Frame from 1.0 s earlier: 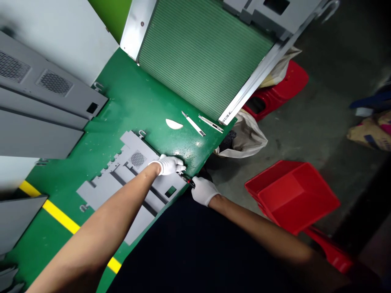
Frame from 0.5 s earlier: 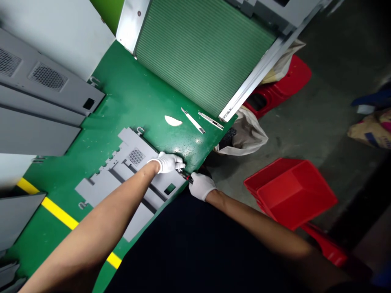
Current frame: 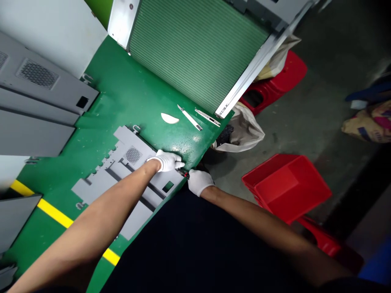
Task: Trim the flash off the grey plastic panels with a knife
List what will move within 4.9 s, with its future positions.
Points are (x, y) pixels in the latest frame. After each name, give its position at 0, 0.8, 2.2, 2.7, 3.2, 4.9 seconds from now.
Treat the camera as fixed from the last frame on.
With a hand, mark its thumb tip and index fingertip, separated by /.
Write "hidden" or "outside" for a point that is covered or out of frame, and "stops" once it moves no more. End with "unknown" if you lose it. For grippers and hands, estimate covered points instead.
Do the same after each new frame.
grey plastic panel: hidden (111, 191) hidden (128, 189) (128, 189) hidden
black-handled cutting pliers: (185, 174) (187, 171) (139, 148) (138, 147) (138, 146) (204, 160)
right hand: (191, 180)/(191, 178) (191, 179)/(193, 178) (134, 151)/(148, 155) (132, 149)/(148, 152) (134, 148)/(148, 152) (203, 163)/(203, 172)

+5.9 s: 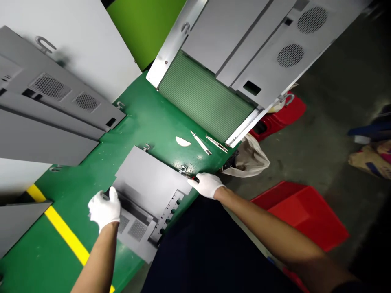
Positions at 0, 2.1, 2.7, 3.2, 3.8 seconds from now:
grey plastic panel: (148, 203) (144, 203) (138, 204) (139, 206) (146, 200)
black-handled cutting pliers: (192, 177) (187, 175) (186, 178) (192, 177) (205, 181)
left hand: (115, 187)/(105, 189) (189, 168)/(182, 173) (193, 171)/(181, 174) (180, 151)/(177, 158) (169, 134)/(167, 136)
right hand: (189, 180)/(198, 183) (184, 179)/(193, 181) (183, 182)/(194, 182) (190, 180)/(197, 183) (203, 182)/(206, 189)

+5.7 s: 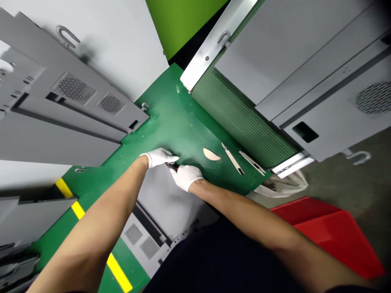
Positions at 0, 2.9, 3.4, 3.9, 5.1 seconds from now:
grey plastic panel: (164, 213) outside outside outside outside
black-handled cutting pliers: (173, 167) (193, 233) stops
cream utility knife: (233, 160) outside outside outside outside
left hand: (179, 157)/(172, 162) outside outside outside outside
right hand: (172, 170)/(181, 175) outside outside outside outside

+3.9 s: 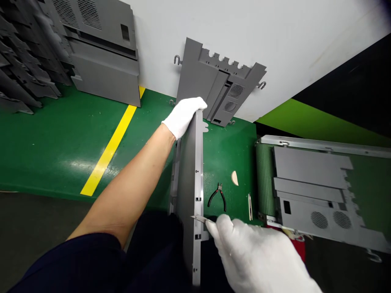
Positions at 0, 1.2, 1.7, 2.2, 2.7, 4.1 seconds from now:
grey plastic panel: (191, 195) (191, 196) (186, 186) (187, 182) (187, 184) (186, 186)
cream utility knife: (205, 221) (208, 199) (212, 128) (205, 114) (201, 115) (195, 133)
left hand: (204, 106)/(199, 110) (205, 106)/(201, 110) (204, 94)/(197, 110) (202, 90)/(196, 108) stops
right hand: (212, 227)/(227, 245) (188, 211)/(210, 219) (217, 127)/(221, 145) (204, 109)/(214, 127) (203, 114)/(214, 125) (198, 131)/(212, 143)

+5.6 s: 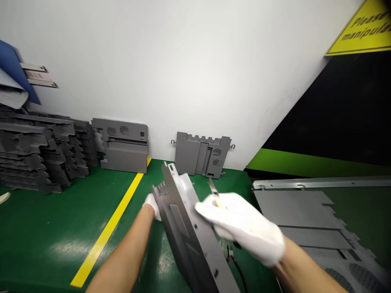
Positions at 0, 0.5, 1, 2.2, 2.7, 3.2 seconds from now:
grey plastic panel: (192, 232) (187, 246) hidden hidden hidden hidden
cream utility knife: (216, 196) (194, 195) (220, 281) outside (233, 254) (204, 173)
right hand: (198, 209)/(225, 230) (178, 191)/(190, 198) (225, 279)/outside outside (220, 258)/(237, 269) (202, 171)/(210, 181)

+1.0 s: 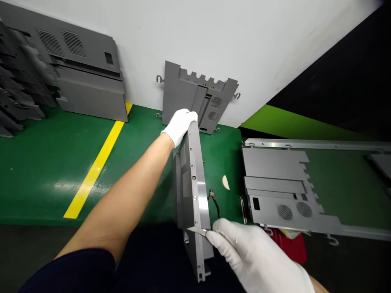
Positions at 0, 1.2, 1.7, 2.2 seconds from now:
cream utility knife: (205, 233) (216, 254) (222, 211) (198, 123)
right hand: (212, 234)/(228, 252) (221, 258)/(237, 271) (208, 215)/(224, 222) (195, 120)/(203, 134)

